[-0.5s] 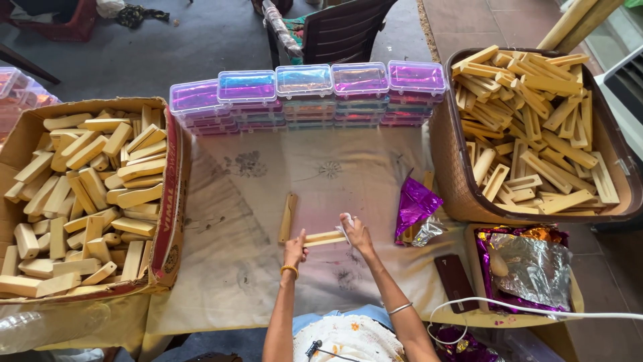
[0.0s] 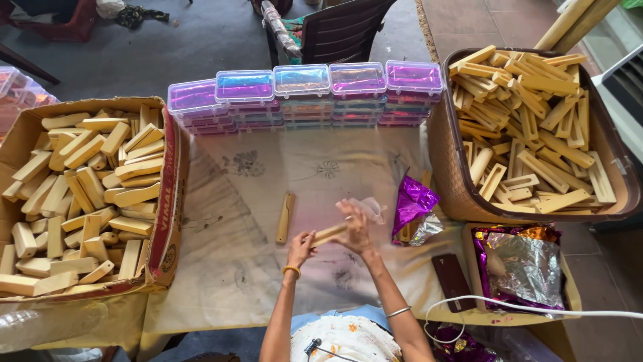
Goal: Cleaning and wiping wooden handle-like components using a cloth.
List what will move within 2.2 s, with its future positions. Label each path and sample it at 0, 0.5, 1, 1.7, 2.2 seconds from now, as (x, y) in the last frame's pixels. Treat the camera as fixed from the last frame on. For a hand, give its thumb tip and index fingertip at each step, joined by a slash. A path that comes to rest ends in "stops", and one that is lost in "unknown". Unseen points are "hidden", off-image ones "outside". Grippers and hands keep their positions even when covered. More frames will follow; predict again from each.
slotted wooden handle piece: (330, 234) (332, 236) (387, 195) hidden hidden
wooden handle piece: (285, 217) (290, 215) (305, 220) (350, 219) (340, 211)
small white cloth: (368, 210) (385, 206) stops
left hand: (314, 231)/(315, 238) (294, 237)/(283, 221) (311, 236)/(305, 231) (351, 240)/(346, 228) (343, 254)/(342, 243)
right hand: (328, 233)/(341, 200) (337, 243)/(341, 238) (388, 204)/(388, 205) (350, 226)/(352, 223) (353, 217)/(350, 207)

